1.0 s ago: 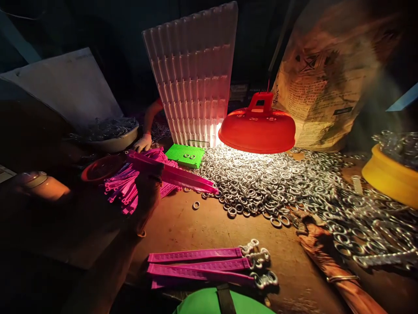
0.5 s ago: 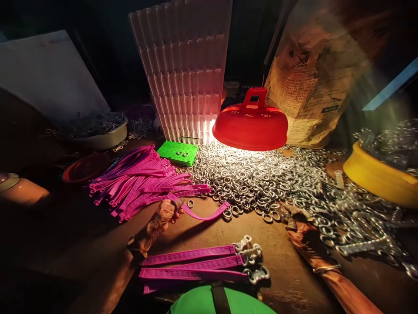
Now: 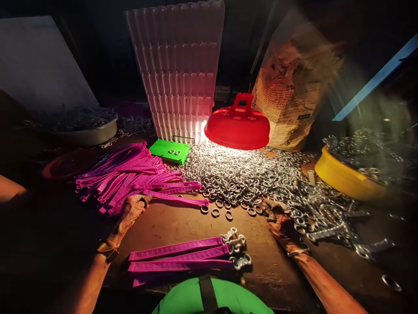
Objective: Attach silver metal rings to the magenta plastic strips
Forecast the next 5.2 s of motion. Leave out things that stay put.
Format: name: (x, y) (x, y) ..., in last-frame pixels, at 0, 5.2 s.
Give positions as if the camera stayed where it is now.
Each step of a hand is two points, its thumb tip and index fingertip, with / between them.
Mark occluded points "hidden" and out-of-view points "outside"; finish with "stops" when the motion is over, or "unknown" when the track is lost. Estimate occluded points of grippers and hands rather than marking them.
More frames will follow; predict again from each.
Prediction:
magenta plastic strip: (174, 199) (187, 210)
left hand: (149, 199)/(148, 203) (195, 207)/(195, 215)
right hand: (263, 204)/(261, 201) (200, 210)/(197, 214)

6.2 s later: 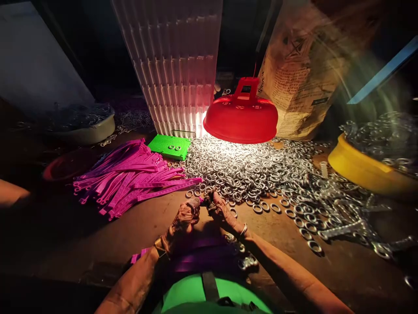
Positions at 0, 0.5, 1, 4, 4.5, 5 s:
magenta plastic strip: (198, 202) (203, 220) (175, 245) hidden hidden hidden
magenta plastic strip: hidden hidden hidden (169, 199) (195, 209) (189, 206)
left hand: (201, 202)/(197, 209) (212, 212)/(208, 221) (209, 217)/(194, 226) (185, 190)/(190, 184) (195, 218)/(193, 215) (197, 203)/(195, 207)
right hand: (207, 203)/(204, 198) (209, 209)/(209, 207) unknown

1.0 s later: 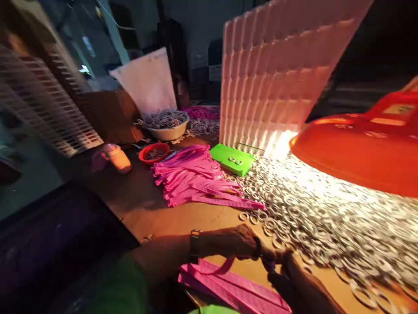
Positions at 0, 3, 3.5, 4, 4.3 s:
magenta plastic strip: hidden (220, 210) (247, 234) (242, 228) (242, 223)
left hand: (279, 259)/(254, 257) (240, 207)/(247, 204) (246, 245)/(244, 240) (256, 230)/(248, 232) (259, 227)/(250, 228)

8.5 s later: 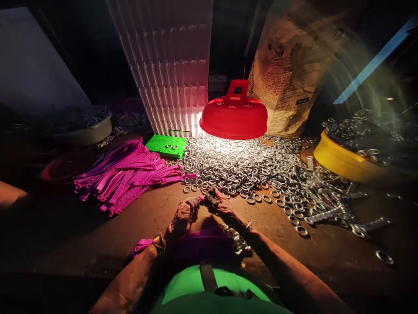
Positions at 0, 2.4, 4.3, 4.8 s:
magenta plastic strip: (198, 201) (163, 256) hidden hidden
magenta plastic strip: (167, 180) (167, 180) (197, 201) hidden
left hand: (202, 196)/(199, 205) (218, 251)/(208, 263) (201, 219)/(202, 216) unknown
right hand: (204, 198)/(204, 198) (215, 263)/(212, 257) unknown

